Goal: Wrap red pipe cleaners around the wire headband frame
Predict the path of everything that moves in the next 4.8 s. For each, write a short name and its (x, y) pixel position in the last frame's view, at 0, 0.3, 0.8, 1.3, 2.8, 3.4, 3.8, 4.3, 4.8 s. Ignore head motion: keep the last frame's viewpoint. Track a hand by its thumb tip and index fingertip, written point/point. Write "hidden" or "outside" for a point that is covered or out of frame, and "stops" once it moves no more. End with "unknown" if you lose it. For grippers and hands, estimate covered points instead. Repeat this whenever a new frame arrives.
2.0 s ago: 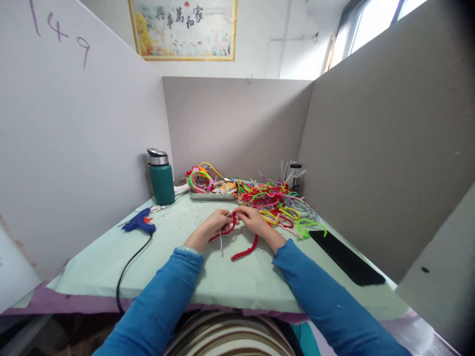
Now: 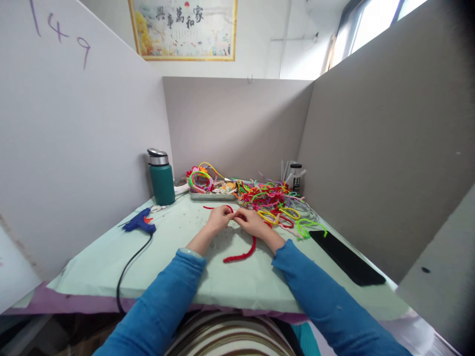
red pipe cleaner: (222, 207) (222, 208) (225, 212) (226, 214) (232, 216) (231, 225) (229, 229) (227, 231) (225, 233)

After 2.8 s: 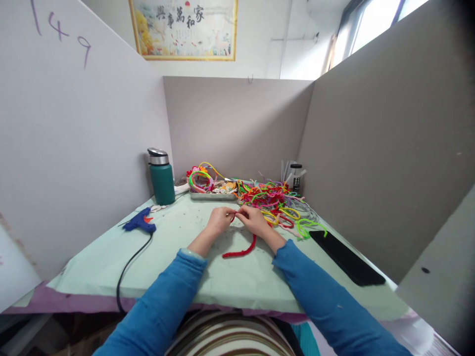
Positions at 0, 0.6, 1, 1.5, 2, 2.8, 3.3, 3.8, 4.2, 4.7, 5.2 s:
red pipe cleaner: (232, 217) (232, 225) (229, 229) (227, 231) (225, 233) (224, 230) (227, 228) (214, 209) (209, 213) (209, 214) (211, 208)
left hand: (234, 215)/(238, 214) (233, 215)/(235, 216) (234, 217)/(234, 220) (236, 217)/(233, 223) (237, 216)/(232, 223) (238, 220)/(236, 223) (239, 215)/(234, 222) (235, 216)/(233, 223) (233, 217)/(232, 222) (232, 216)/(232, 222) (231, 211)/(231, 218)

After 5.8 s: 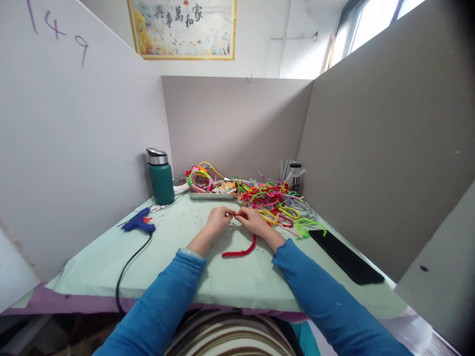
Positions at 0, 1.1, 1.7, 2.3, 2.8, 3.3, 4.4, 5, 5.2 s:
red pipe cleaner: (233, 215) (233, 218) (232, 221) (232, 223) (234, 226) (223, 204) stops

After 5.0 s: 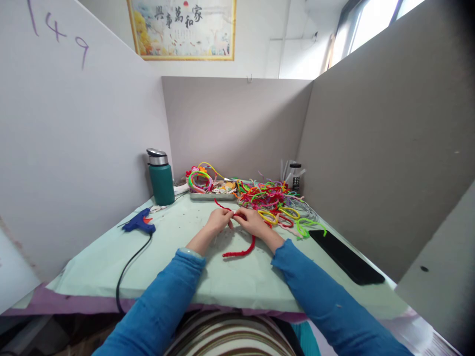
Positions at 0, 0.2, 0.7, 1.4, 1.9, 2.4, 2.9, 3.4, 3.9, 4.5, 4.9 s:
red pipe cleaner: (222, 207) (223, 206) (222, 210) (233, 215) (234, 214) (234, 214) (235, 214) (233, 219) (230, 227) (240, 227) (236, 213)

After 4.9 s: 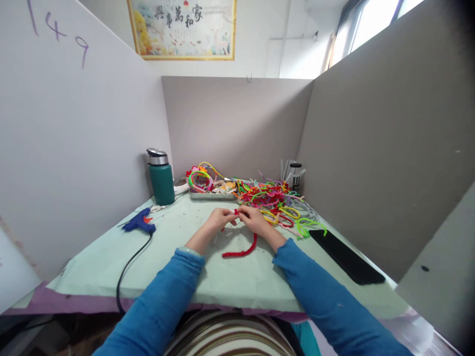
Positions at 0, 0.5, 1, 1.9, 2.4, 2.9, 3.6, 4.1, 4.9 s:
red pipe cleaner: (236, 213) (231, 200) (229, 202) (232, 202) (235, 203) (234, 215) (232, 221) (231, 223) (228, 224)

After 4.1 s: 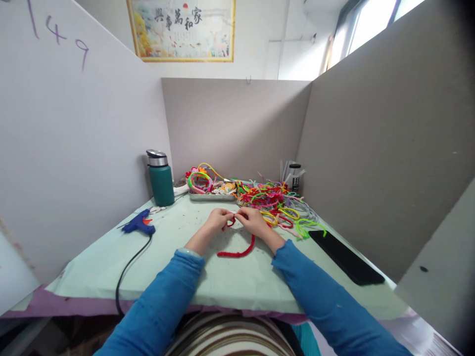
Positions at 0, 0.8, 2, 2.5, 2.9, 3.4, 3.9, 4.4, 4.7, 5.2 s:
red pipe cleaner: (231, 224) (228, 225) (237, 228) (232, 219) (231, 211) (229, 207) stops

